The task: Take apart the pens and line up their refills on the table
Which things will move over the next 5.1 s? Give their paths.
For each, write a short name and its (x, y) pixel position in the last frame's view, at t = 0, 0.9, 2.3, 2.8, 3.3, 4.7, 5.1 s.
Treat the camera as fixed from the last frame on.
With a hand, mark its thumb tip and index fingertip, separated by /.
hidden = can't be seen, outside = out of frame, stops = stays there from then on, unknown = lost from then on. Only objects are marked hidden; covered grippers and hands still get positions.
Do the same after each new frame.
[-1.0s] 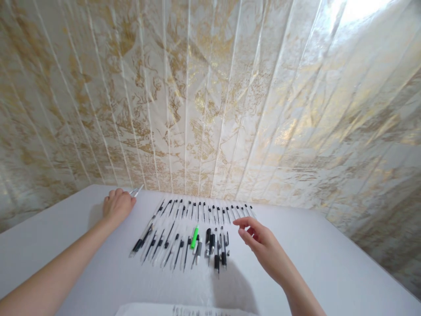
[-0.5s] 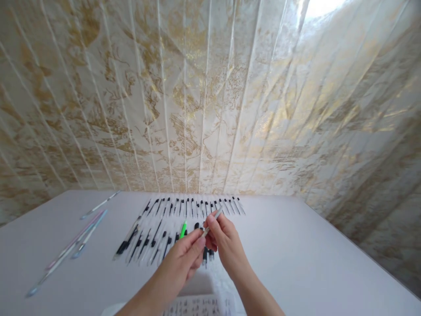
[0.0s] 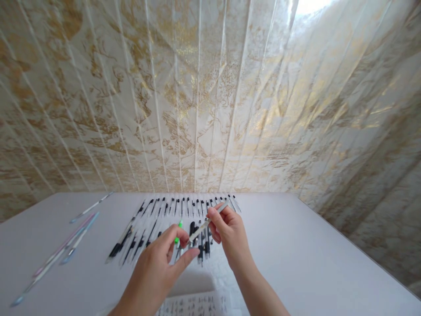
white pen: (207, 223) (208, 228) (211, 265) (226, 248) (220, 243) (224, 240) (224, 239)
black pen refill: hidden hidden (206, 244) (220, 239) (215, 240) (217, 230) (217, 231)
left hand: (195, 248)/(182, 250) (184, 239)/(178, 257) unknown
right hand: (211, 206)/(213, 218) (221, 221)/(219, 225) (207, 237)/(208, 245) (219, 233)/(224, 242) (220, 225)/(217, 225) (223, 224)/(224, 230) (225, 225)/(224, 229)

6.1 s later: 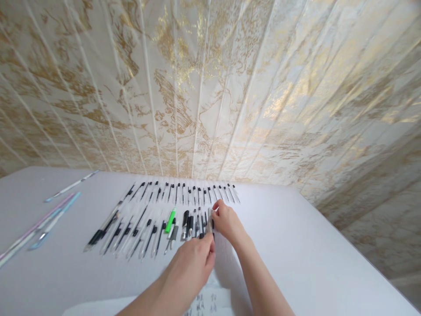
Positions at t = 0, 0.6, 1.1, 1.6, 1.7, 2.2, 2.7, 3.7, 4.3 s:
white pen: (210, 224) hidden hidden (209, 234) stops
white pen with gray markings: (70, 186) (70, 186) (70, 186) (70, 186) (70, 186) (65, 189) (129, 195) (192, 217) (199, 227)
black pen refill: (213, 226) hidden hidden (212, 232) (212, 233) stops
left hand: (209, 255)/(214, 259) (215, 224)/(220, 215) (217, 228)/(225, 207) (188, 207)/(188, 190) (164, 201)/(162, 185) (61, 185)/(51, 190) (120, 198)/(121, 204) (175, 236)/(170, 250) (176, 240)/(169, 258)
right hand: (217, 214)/(214, 210) (228, 225)/(219, 221) (227, 223)/(222, 219) (216, 215)/(213, 214) (214, 216)/(212, 215) (220, 214)/(219, 218) (202, 204)/(199, 203) (193, 206)/(192, 215) (218, 210)/(218, 218)

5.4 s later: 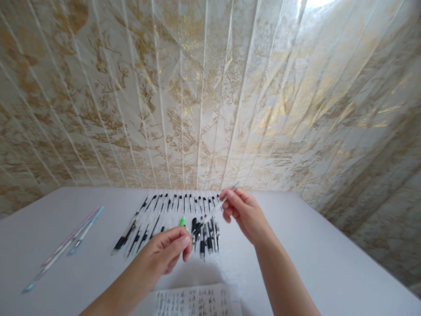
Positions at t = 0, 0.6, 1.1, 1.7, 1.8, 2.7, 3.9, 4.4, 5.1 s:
white pen with gray markings: (222, 201) (222, 231) (222, 232) stops
light blue pen: (87, 230) (87, 230) (87, 230) (87, 230) (87, 230) (87, 230) (87, 230) (91, 225) (98, 218)
black pen refill: (201, 225) (194, 220) (220, 221) (226, 229) (226, 229) hidden hidden (223, 240) (223, 240)
left hand: (192, 236)/(185, 257) (180, 233)/(168, 249) (217, 237)/(214, 252) (223, 248)/(220, 256) (224, 247)/(221, 254) unknown
right hand: (233, 191)/(227, 198) (225, 220)/(229, 232) (217, 215)/(218, 224) (227, 219)/(227, 223) (227, 220)/(227, 223) (228, 219)/(229, 224) (236, 227)/(231, 226) (231, 232)/(224, 222) (231, 220)/(226, 219)

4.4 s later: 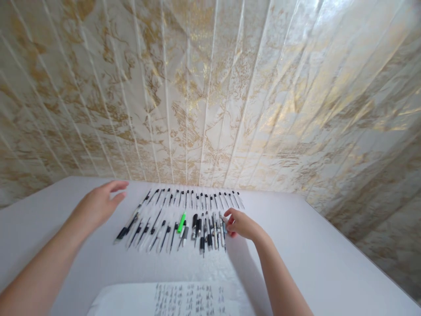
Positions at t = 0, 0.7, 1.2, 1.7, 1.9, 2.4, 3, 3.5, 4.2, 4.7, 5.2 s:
light blue pen: (96, 214) (100, 208) (203, 209) (212, 203) (214, 204) (215, 212) (219, 212) (252, 190) (239, 207) (233, 227) (231, 229)
black pen refill: hidden hidden hidden hidden hidden hidden hidden (208, 216) (239, 214) (236, 233) (235, 233)
left hand: (125, 192)/(127, 188) (99, 211)/(91, 218) (197, 222)/(205, 220) (191, 223)/(188, 232) (189, 220)/(188, 236) (191, 221)/(191, 229) (194, 224)/(192, 233) (195, 226)/(190, 240) (208, 246)/(201, 263) (205, 255)/(200, 270) (204, 257)/(203, 267)
right hand: (232, 230)/(225, 219) (232, 218)/(228, 216) (199, 204)/(197, 216) (210, 197)/(207, 207) (213, 199)/(209, 204) (233, 200)/(232, 211) (230, 203)/(229, 206) (270, 180)/(264, 188) (231, 199)/(236, 210) (231, 221)/(234, 230) (231, 229)/(234, 236)

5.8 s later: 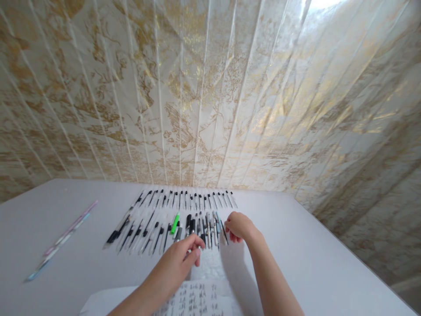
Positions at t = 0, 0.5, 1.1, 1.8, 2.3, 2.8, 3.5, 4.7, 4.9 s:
pink pen: (71, 228) (71, 228) (71, 228) (71, 228) (71, 228) (87, 203) (211, 201) (211, 205) (209, 206)
left hand: (201, 248)/(205, 252) (214, 225)/(213, 216) (222, 230)/(214, 203) (151, 204)/(141, 190) unknown
right hand: (228, 227)/(228, 234) (213, 225)/(215, 225) (221, 225)/(220, 224) (228, 221)/(224, 218) (229, 229)/(224, 221) (226, 213)/(221, 211) (211, 193)/(213, 201) (223, 200)/(221, 208) (224, 197)/(224, 213)

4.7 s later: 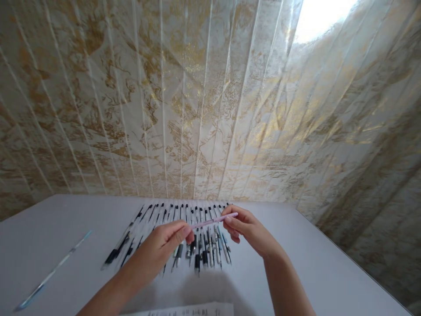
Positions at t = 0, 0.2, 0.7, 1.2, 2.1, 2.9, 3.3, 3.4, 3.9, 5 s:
pink pen: (214, 221) (211, 223) (214, 224) (257, 201) (243, 247) (232, 252) stops
black pen refill: hidden hidden hidden (198, 215) (243, 244) (234, 250) stops
left hand: (191, 227)/(190, 246) (189, 228)/(185, 245) (192, 230)/(186, 248) (182, 220)/(180, 237) (203, 254)/(197, 274) (209, 243)/(205, 273) (213, 241)/(216, 263) (212, 250)/(217, 257) (205, 243)/(202, 241) (177, 217)/(176, 211)
right hand: (225, 215)/(223, 223) (226, 212)/(227, 228) (227, 219)/(229, 222) (278, 191)/(271, 197) (237, 232)/(241, 240) (224, 244)/(220, 241) (222, 238)/(222, 239) (234, 230)/(231, 231) (229, 231)/(231, 233) (238, 242)/(241, 248)

